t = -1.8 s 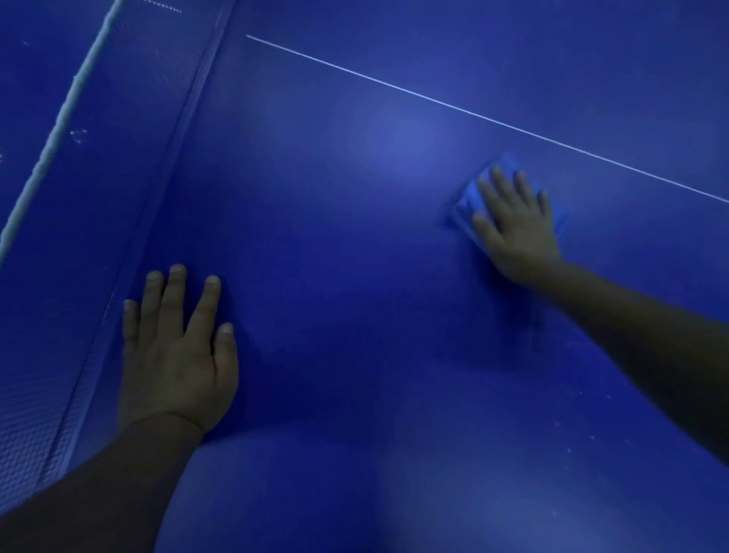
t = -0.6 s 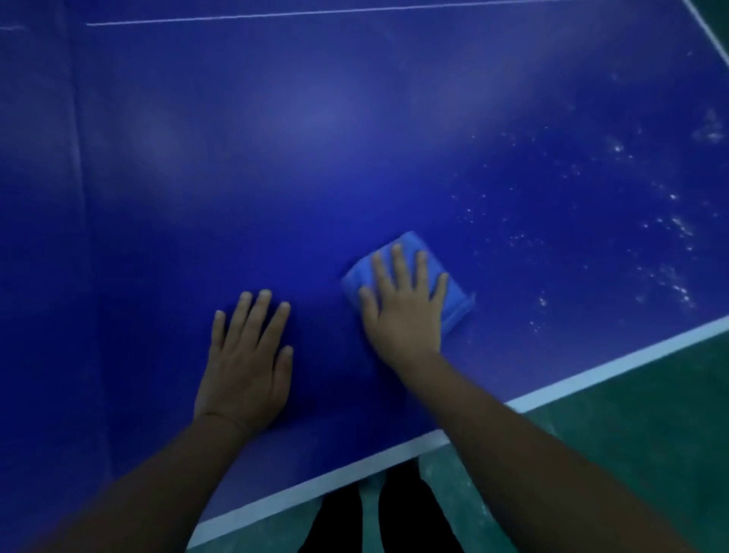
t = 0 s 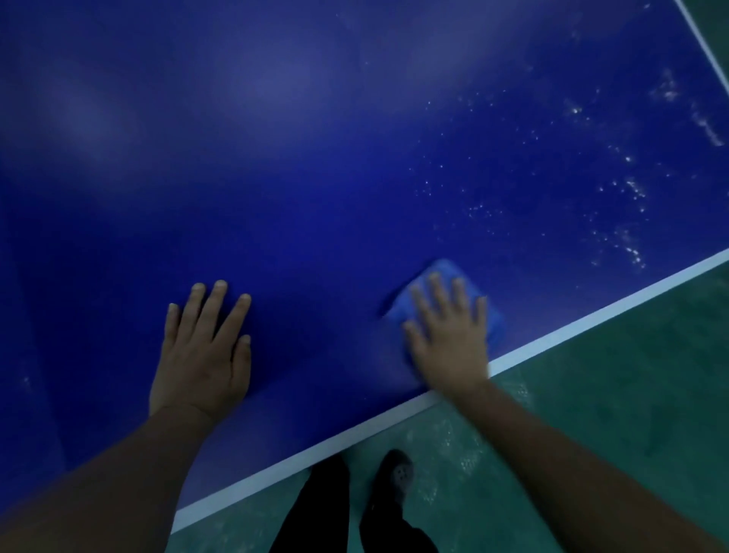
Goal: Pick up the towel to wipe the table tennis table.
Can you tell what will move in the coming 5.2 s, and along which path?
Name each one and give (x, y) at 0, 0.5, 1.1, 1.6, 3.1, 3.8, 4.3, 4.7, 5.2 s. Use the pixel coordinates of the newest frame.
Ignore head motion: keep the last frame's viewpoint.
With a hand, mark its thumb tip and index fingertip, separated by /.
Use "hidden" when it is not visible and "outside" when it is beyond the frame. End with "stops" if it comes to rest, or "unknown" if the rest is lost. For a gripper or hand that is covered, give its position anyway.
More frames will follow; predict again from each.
blue folded towel: (443, 317) (429, 326) (483, 289) (451, 284) (345, 7) outside outside (367, 66) (391, 117)
left hand: (242, 335)/(237, 297) (240, 335)/(236, 297) (241, 333)/(237, 296) (240, 332)/(237, 294) (276, 144)/(252, 126) (278, 153)/(253, 133) stops
right hand: (410, 319)/(416, 286) (393, 338)/(397, 302) (451, 284)/(464, 254) (415, 295)/(417, 259) (321, 20)/outside outside outside (354, 94)/(331, 74) (382, 144)/(355, 126)

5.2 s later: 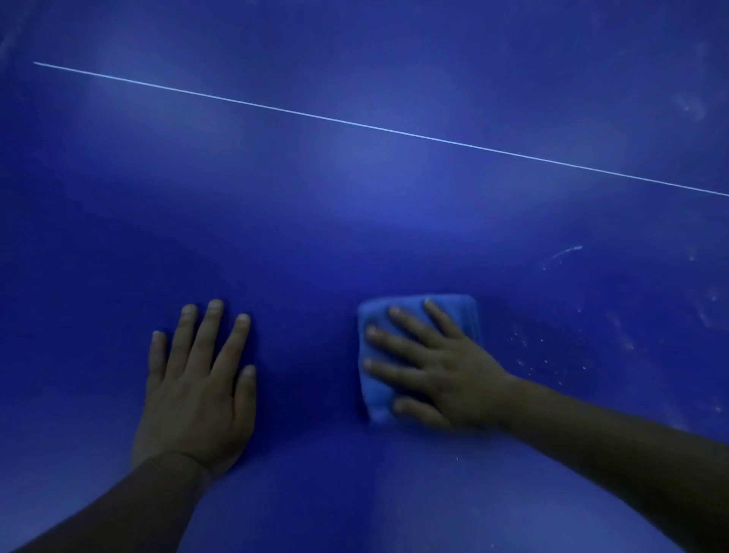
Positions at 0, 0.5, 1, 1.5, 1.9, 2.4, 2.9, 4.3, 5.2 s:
blue folded towel: (418, 356) (473, 364) (463, 379) (503, 437) (547, 497) outside outside outside outside
left hand: (246, 367)/(235, 319) (246, 366)/(234, 317) (248, 367)/(235, 314) (252, 382)/(234, 321) outside outside outside outside outside
right hand: (392, 386)/(368, 346) (428, 390)/(418, 342) (419, 398)/(417, 347) (455, 439)/(465, 387) (497, 477)/(519, 429) outside outside outside outside

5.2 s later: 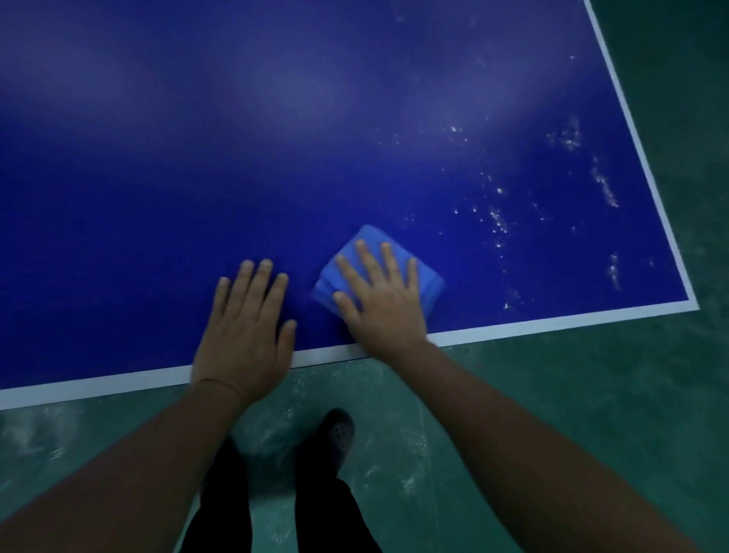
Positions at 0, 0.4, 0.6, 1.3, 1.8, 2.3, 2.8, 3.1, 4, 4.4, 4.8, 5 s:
blue folded towel: (377, 283) (444, 291) (493, 281) (498, 288) (441, 211) (424, 284) (405, 304) (432, 253) (375, 112) (372, 10) outside outside
left hand: (290, 319)/(276, 276) (290, 317)/(271, 277) (287, 318)/(269, 278) (286, 319)/(268, 280) (286, 322)/(265, 284) (288, 322)/(266, 288) (289, 320)/(266, 286) (290, 319)/(266, 283) (299, 110)/(282, 90) (304, 115)/(298, 103) stops
right hand: (341, 293)/(345, 258) (410, 285)/(420, 256) (461, 275)/(470, 248) (466, 276)/(478, 251) (412, 199)/(425, 175) (391, 297)/(389, 265) (375, 324)/(364, 289) (396, 268)/(392, 238) (349, 128)/(336, 105) (349, 17)/(340, 4) outside outside

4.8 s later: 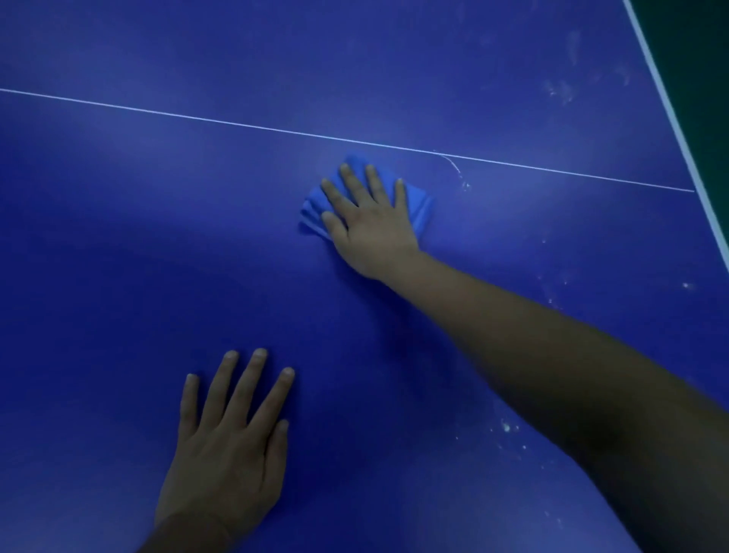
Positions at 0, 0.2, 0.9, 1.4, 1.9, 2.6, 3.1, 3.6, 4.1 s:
blue folded towel: (366, 205) (477, 182) (574, 215) (455, 312) (463, 434) (484, 411) outside outside outside
left hand: (282, 415)/(281, 372) (281, 415)/(279, 371) (279, 418)/(276, 371) (278, 418)/(277, 369) (275, 416)/(276, 367) (275, 414)/(276, 365) (279, 414)/(275, 364) outside outside
right hand: (326, 216)/(327, 186) (446, 172)/(457, 149) (552, 186)/(572, 178) (426, 343)/(405, 306) (445, 482)/(410, 439) (456, 446)/(426, 404) outside/(451, 546) outside outside

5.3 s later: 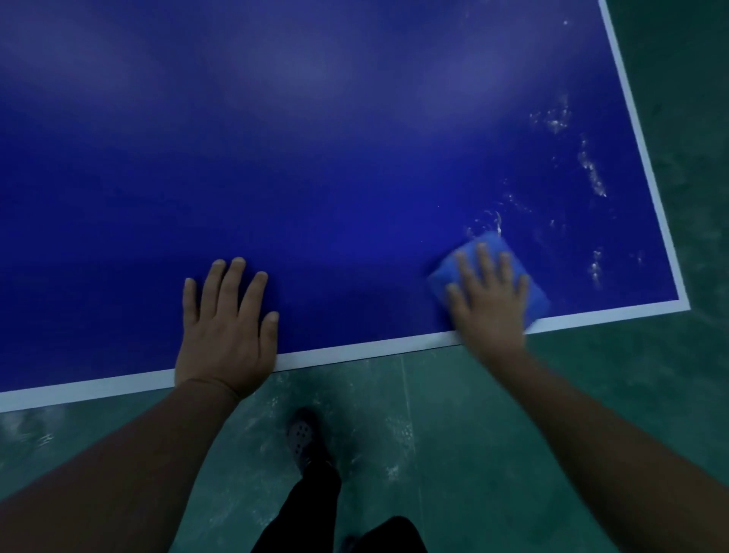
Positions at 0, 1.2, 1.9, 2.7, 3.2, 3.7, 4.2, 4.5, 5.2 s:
blue folded towel: (487, 287) (554, 267) (502, 276) (441, 280) (568, 277) (628, 270) (648, 256) (630, 282) (659, 280)
left hand: (269, 311)/(254, 276) (266, 312)/(253, 278) (267, 312)/(253, 277) (301, 313)/(277, 279) (515, 308)/(488, 269) (511, 310)/(481, 281) (511, 310)/(480, 279) (513, 310)/(481, 280) (516, 313)/(490, 280)
right hand: (454, 284)/(463, 253) (527, 238)/(551, 227) (472, 252)/(495, 232) (409, 292)/(405, 258) (539, 283)/(536, 253) (601, 277)/(593, 249) (618, 256)/(615, 229) (600, 284)/(602, 256) (631, 262)/(647, 238)

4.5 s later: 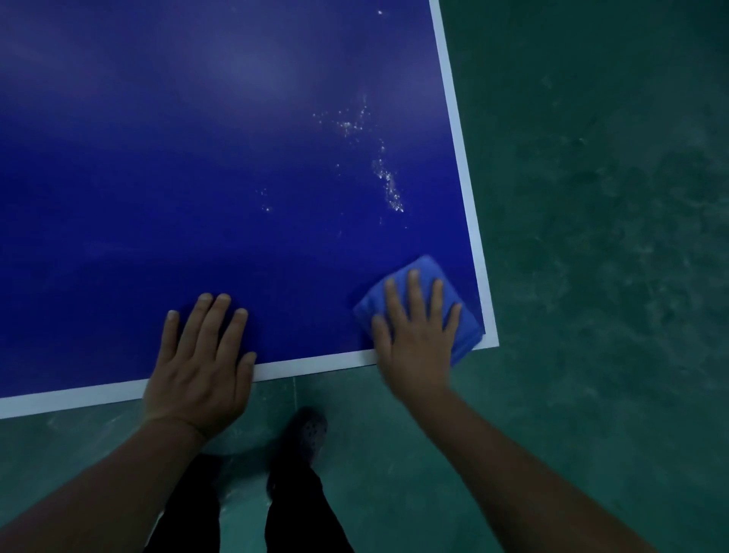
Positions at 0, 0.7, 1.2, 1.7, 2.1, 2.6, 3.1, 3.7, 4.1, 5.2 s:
blue folded towel: (418, 314) (458, 310) (518, 295) (467, 290) (455, 268) (449, 282) (458, 275) (271, 332) (311, 316) (191, 307)
left hand: (248, 349)/(228, 310) (244, 354)/(232, 310) (246, 354)/(231, 311) (245, 352)/(230, 309) (244, 353)/(229, 311) (236, 355)/(222, 313) (242, 357)/(227, 324) (152, 419)/(151, 376) outside outside
right hand: (381, 315)/(394, 281) (426, 288)/(450, 260) (534, 273)/(538, 268) (448, 270)/(471, 248) (453, 266)/(465, 243) (417, 274)/(427, 243) (431, 266)/(446, 235) (234, 353)/(235, 310) (276, 314)/(300, 278) (145, 327)/(154, 284)

